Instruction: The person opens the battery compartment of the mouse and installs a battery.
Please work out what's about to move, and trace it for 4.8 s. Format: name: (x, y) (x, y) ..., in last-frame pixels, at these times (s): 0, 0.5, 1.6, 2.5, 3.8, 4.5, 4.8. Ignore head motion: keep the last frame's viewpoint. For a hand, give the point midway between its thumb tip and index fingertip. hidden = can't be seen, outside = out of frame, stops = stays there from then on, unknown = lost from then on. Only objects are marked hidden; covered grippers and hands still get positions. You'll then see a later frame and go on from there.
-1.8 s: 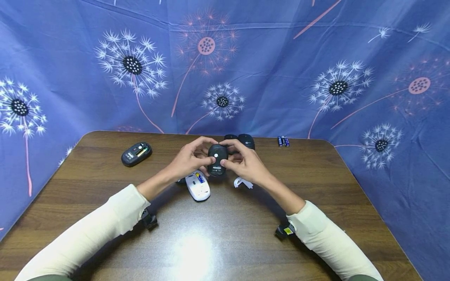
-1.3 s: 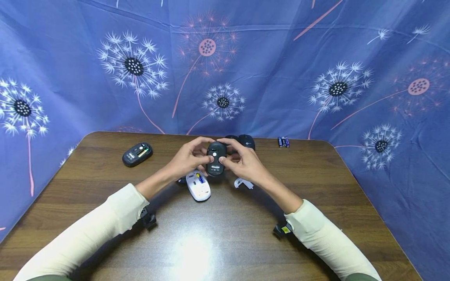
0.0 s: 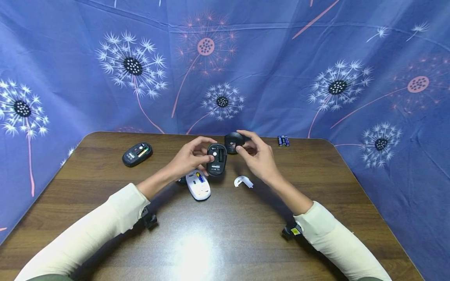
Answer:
black battery cover: (237, 139) (250, 149) (264, 170) (266, 173) stops
right hand: (241, 140) (254, 152) (270, 173) (271, 176) (293, 155) (296, 145) (294, 143)

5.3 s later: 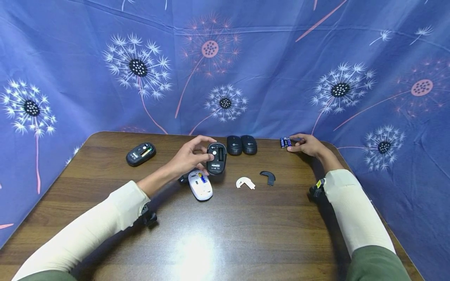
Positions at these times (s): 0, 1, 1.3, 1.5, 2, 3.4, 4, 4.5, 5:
blue AA battery: (290, 142) (299, 141) (301, 143) (301, 144) (301, 145) (262, 149) (246, 152) (235, 149) (223, 150)
right hand: (295, 143) (305, 140) (308, 143) (308, 145) (306, 145) (265, 151) (248, 154) (236, 151) (225, 151)

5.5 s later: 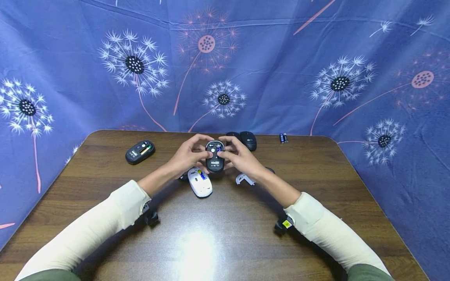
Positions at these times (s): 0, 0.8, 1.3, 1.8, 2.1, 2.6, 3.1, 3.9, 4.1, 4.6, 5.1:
black wireless mouse: (214, 156) (218, 157) (221, 157) (229, 156) (237, 157) (254, 158) (272, 162) (287, 167) stops
blue AA battery: (220, 150) (222, 154) (225, 153) (232, 152) (239, 152) (257, 155) (275, 158) (291, 164) stops
left hand: (216, 148) (218, 148) (220, 149) (227, 148) (235, 151) (252, 155) (270, 159) (286, 166) (288, 167) (289, 167) (285, 163)
right hand: (221, 146) (222, 149) (228, 148) (243, 150) (252, 151) (268, 154) (286, 156) (302, 162) (303, 164) (304, 165) (306, 159)

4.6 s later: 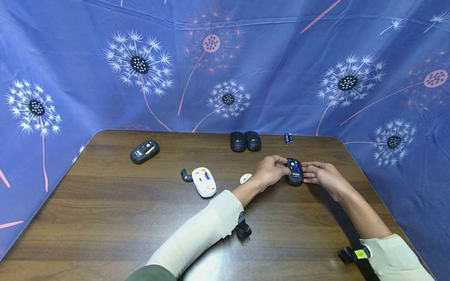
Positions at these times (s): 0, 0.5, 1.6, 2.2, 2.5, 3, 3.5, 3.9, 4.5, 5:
black wireless mouse: (238, 141) (238, 141) (238, 141) (238, 141) (236, 142) (235, 141) (227, 142) (222, 144) stops
left hand: (295, 168) (290, 164) (257, 145) (241, 144) (242, 147) (240, 149) (230, 150) (224, 151) (223, 144) (221, 146)
right hand: (309, 166) (311, 160) (274, 146) (248, 150) (245, 150) (242, 151) (232, 153) (227, 154) (231, 146) (230, 146)

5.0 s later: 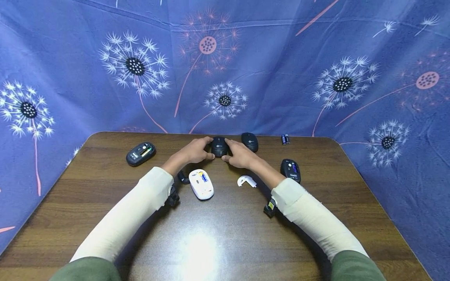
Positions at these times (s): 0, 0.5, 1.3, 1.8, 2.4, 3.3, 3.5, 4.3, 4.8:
black wireless mouse: (219, 147) (219, 148) (225, 148) (228, 156) (228, 158) stops
black battery cover: hidden hidden (227, 142) (231, 147) (232, 148) (233, 139) (235, 138) (247, 145) (250, 159)
left hand: (218, 148) (218, 147) (226, 145) (231, 151) stops
right hand: (227, 148) (226, 147) (236, 149) (236, 147) (235, 152) (238, 141) (239, 140) (252, 147) (255, 159)

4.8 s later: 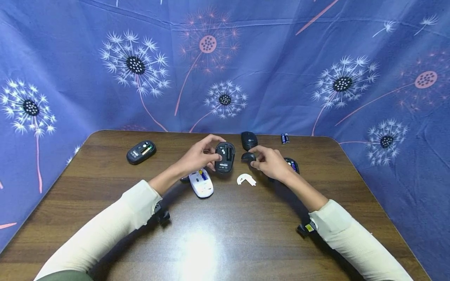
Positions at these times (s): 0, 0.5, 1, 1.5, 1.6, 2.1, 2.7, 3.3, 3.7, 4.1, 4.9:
blue AA battery: (286, 138) (286, 138) (286, 138) (286, 138) (286, 138) (286, 138) (286, 138) (286, 138) (286, 138) (288, 139) (297, 137)
right hand: (255, 158) (254, 165) (256, 163) (270, 150) (275, 147) (294, 139) (294, 141) (291, 137) (292, 139) (296, 142) (301, 134)

